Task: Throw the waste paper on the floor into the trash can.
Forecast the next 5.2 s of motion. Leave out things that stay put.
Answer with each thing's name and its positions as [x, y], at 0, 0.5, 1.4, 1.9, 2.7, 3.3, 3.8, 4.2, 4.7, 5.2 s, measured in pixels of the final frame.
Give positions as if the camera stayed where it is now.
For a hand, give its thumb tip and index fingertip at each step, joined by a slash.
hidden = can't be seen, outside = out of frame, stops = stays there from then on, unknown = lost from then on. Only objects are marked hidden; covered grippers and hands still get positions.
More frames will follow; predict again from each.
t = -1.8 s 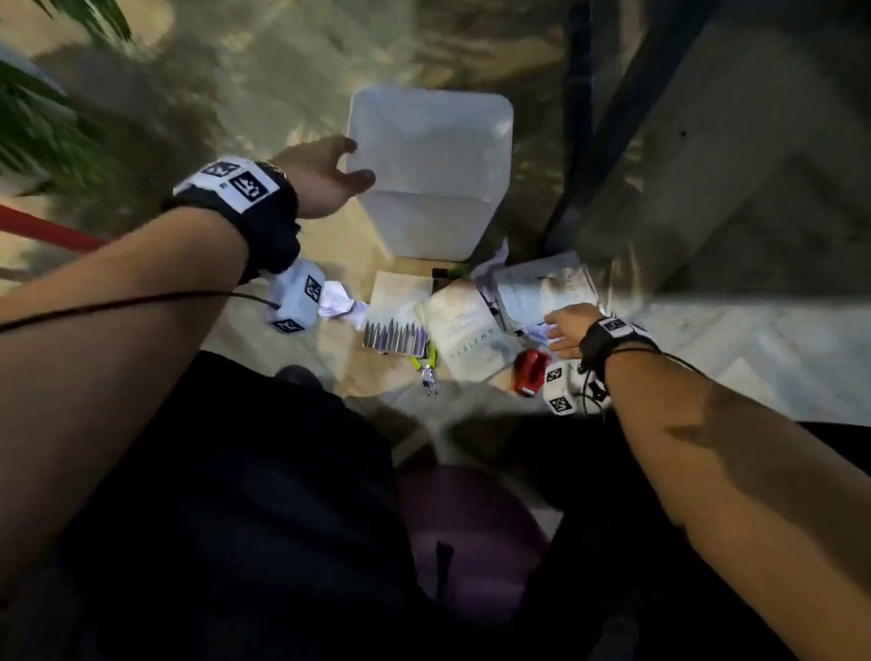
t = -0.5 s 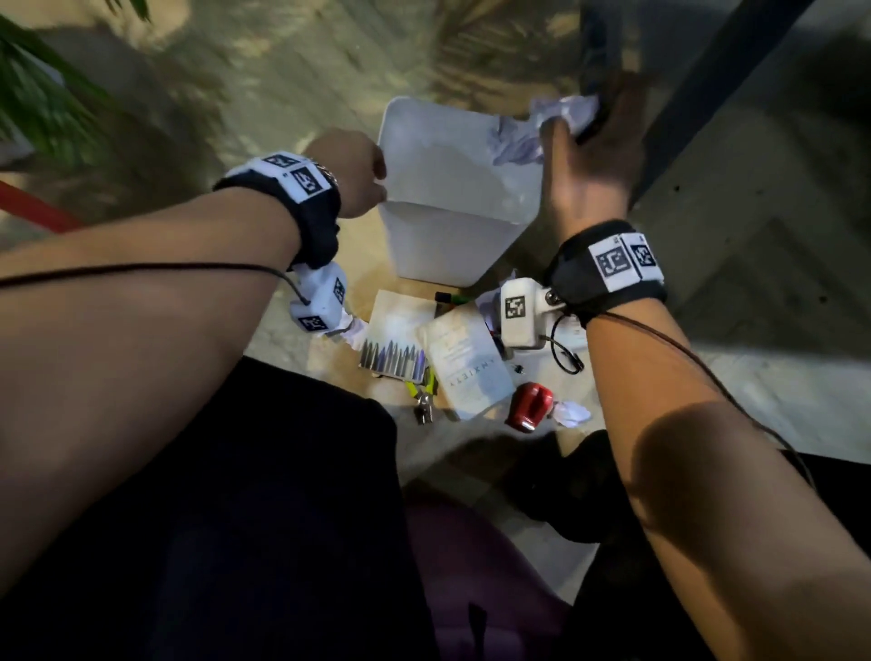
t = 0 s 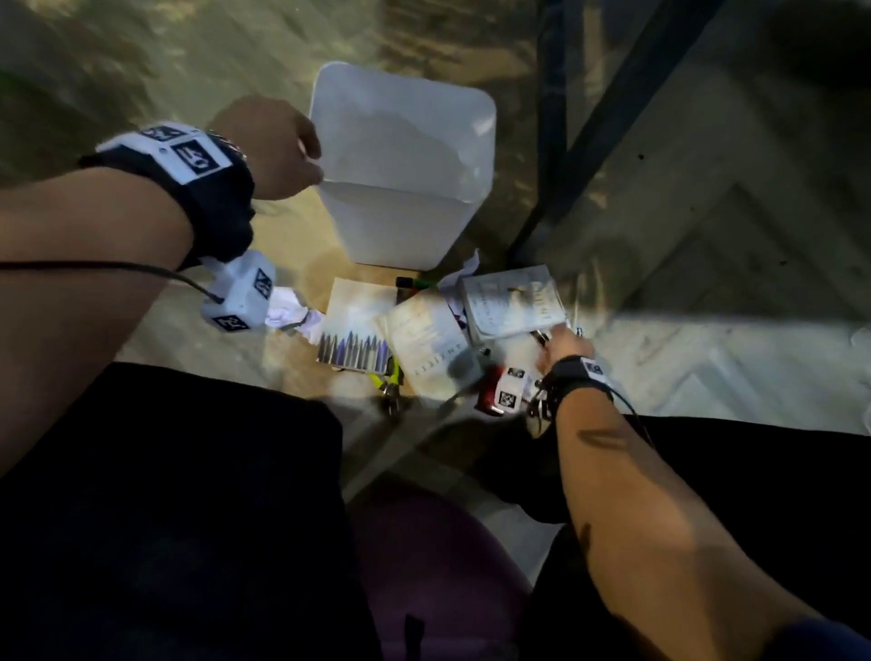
Resilient paperback book: [513, 303] [513, 303] [513, 303] [514, 299] [539, 306] [567, 314] stops
crumpled white paper: hidden hidden hidden hidden [504, 302] [486, 302] [493, 290] [508, 89] hidden hidden
left hand: [323, 167]/[316, 154] [319, 172]/[311, 164] [318, 168]/[320, 158] [323, 173]/[320, 163] [323, 174]/[319, 166] [320, 172]/[315, 146] [315, 172]/[312, 144] [314, 167]/[314, 94] [316, 167]/[313, 108] [315, 174]/[312, 115]
right hand: [548, 325]/[543, 339] [513, 388]/[510, 388] [511, 134]/[525, 127] [478, 328]/[478, 348] unknown

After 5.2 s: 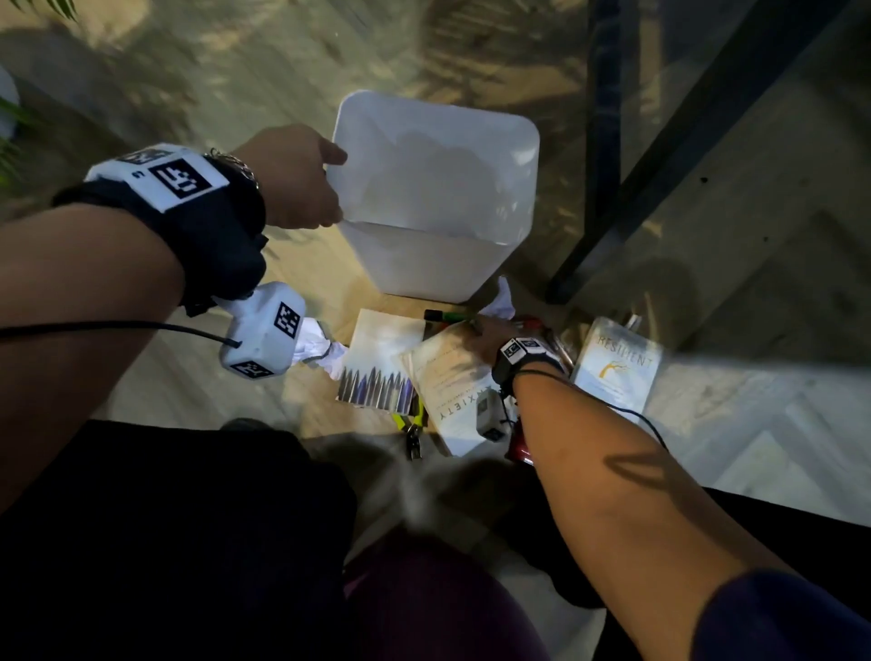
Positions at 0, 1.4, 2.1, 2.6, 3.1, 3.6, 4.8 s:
Anxiety paperback book: [452, 386] [451, 375] [523, 345] [537, 375] [532, 369] stops
crumpled white paper: hidden hidden [461, 363] [461, 363] [455, 360] [479, 304] hidden
right hand: [463, 331]/[471, 316] [461, 403]/[492, 374] [554, 347]/[538, 347] [568, 380]/[580, 375] [449, 378]/[447, 368] [466, 306]/[477, 304] [435, 367]/[439, 359]

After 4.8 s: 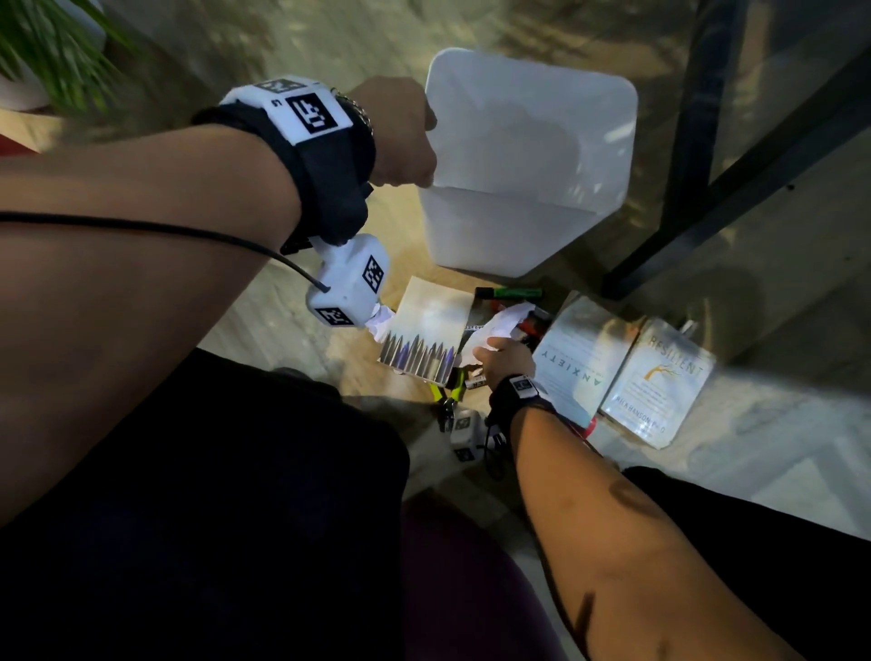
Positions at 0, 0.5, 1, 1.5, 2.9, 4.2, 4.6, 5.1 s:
white book-like pencil case with pen pattern: [426, 330] [426, 330] [426, 330] [426, 330] [480, 316] [467, 329] stops
crumpled white paper: [495, 330] [519, 275] [556, 101] hidden hidden hidden hidden hidden
crumpled white paper: hidden hidden hidden hidden [454, 369] [639, 47] hidden hidden
crumpled white paper: [380, 322] [380, 322] [380, 322] [380, 322] hidden hidden hidden [341, 298]
left hand: [434, 171]/[426, 105] [431, 166]/[427, 120] [421, 170]/[421, 143] [437, 170]/[427, 126] [436, 177]/[429, 142] [435, 172]/[421, 135] [425, 173]/[429, 106] [304, 193]/[281, 191]
right hand: [482, 345]/[486, 338] [543, 297]/[524, 293] [538, 118]/[555, 86] [440, 355]/[453, 366] [509, 335]/[506, 340] [690, 47]/[721, 23] [507, 220]/[502, 218] [363, 338]/[367, 327]

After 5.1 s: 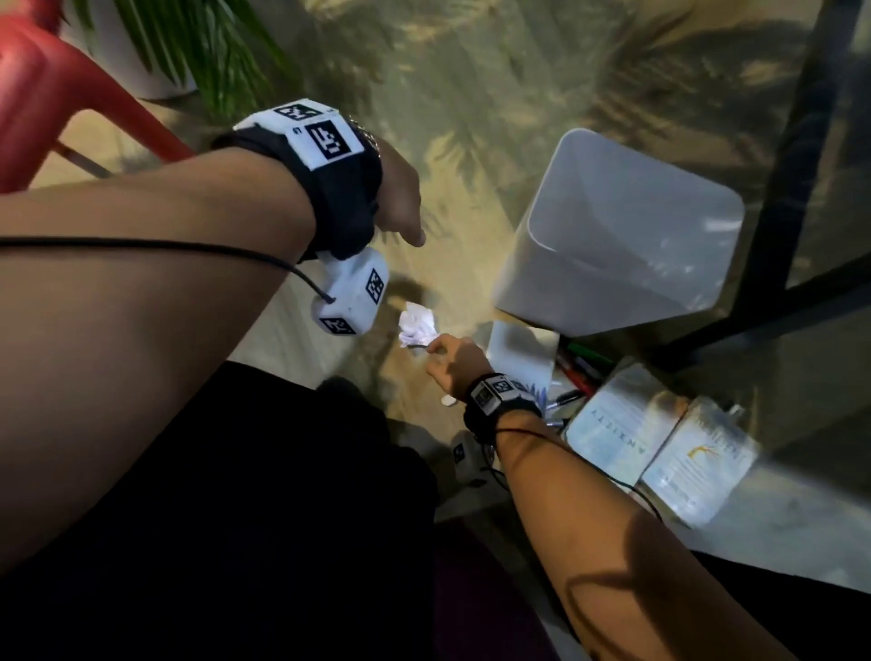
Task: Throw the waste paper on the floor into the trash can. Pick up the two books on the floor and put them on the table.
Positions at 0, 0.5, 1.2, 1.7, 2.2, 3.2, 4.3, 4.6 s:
Anxiety paperback book: [625, 423] [625, 423] [625, 423] [625, 423] [621, 416] [676, 462] hidden hidden
crumpled white paper: [418, 326] [422, 329] [767, 189] hidden hidden hidden hidden hidden
left hand: [432, 233]/[407, 226] [498, 184]/[503, 142] [533, 217]/[533, 201] [544, 224]/[555, 143] [567, 225]/[573, 137] [766, 437]/[847, 360] unknown
right hand: [428, 366]/[431, 356] [423, 347]/[428, 341] [787, 225]/[797, 223] [680, 446]/[675, 452] [611, 451]/[625, 462] [763, 450]/[746, 429] unknown

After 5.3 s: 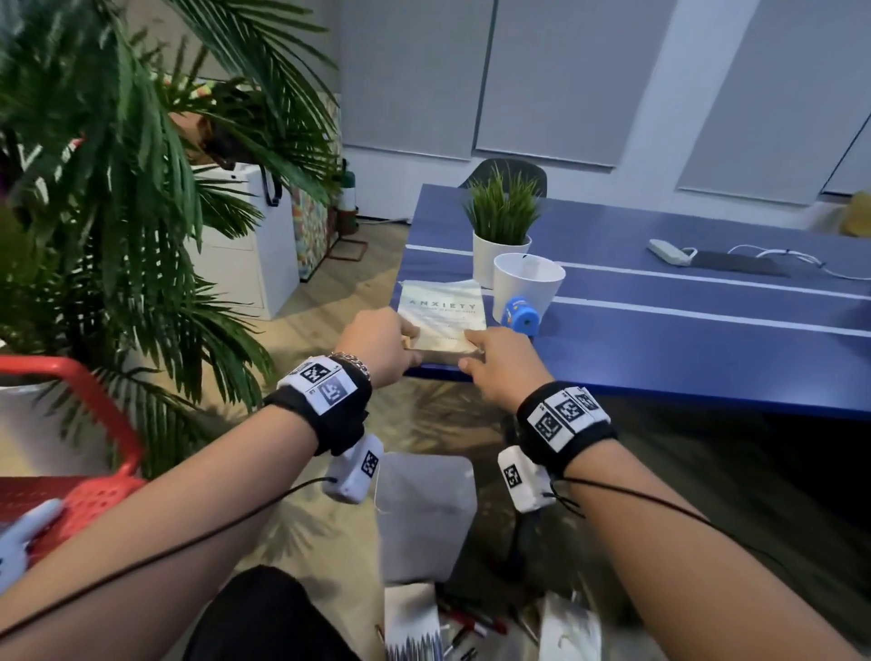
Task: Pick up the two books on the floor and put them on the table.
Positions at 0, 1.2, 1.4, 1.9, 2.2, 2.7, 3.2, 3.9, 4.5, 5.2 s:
Anxiety paperback book: [441, 316] [449, 332] stops
Resilient paperback book: [570, 631] [570, 631] [570, 631] [570, 645] [569, 643] [565, 609] [504, 528] [459, 395] [448, 305] [448, 305]
left hand: [422, 354]/[415, 330] [485, 536]/[474, 542] [492, 591]/[486, 598] outside outside [536, 584]/[515, 602] [486, 524]/[488, 513] [429, 469]/[448, 349] [428, 347]/[416, 296] [414, 338]/[411, 312]
right hand: [463, 362]/[472, 350] [542, 532]/[540, 542] [567, 618]/[566, 624] outside outside [575, 635]/[578, 633] [523, 577]/[524, 544] [521, 442]/[508, 357] [472, 342]/[482, 318] [483, 344]/[479, 314]

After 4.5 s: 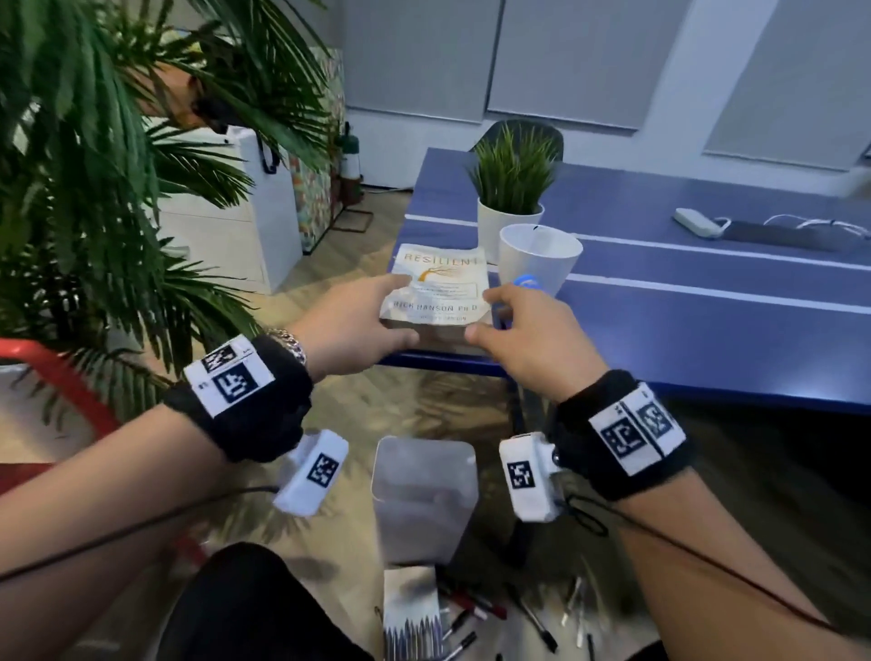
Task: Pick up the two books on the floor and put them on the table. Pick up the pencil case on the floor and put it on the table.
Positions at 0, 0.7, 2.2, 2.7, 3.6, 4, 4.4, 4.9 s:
Resilient paperback book: [440, 288] [440, 288] hidden hidden [451, 340] stops
white book-like pencil case with pen pattern: [411, 613] [411, 613] [409, 605] [408, 603] [422, 516] [443, 295] [443, 280] [443, 280]
left hand: [419, 335]/[407, 275] [403, 324]/[402, 293] [398, 626]/[386, 652] [405, 632]/[395, 640] [397, 582]/[403, 521] [410, 350]/[409, 283] [414, 294]/[415, 283] [407, 316]/[409, 287]
right hand: [470, 330]/[482, 301] [483, 332]/[480, 296] outside/[437, 652] [424, 632]/[426, 638] [455, 564]/[436, 543] [496, 338]/[478, 310] [479, 300]/[477, 304] [484, 314]/[481, 298]

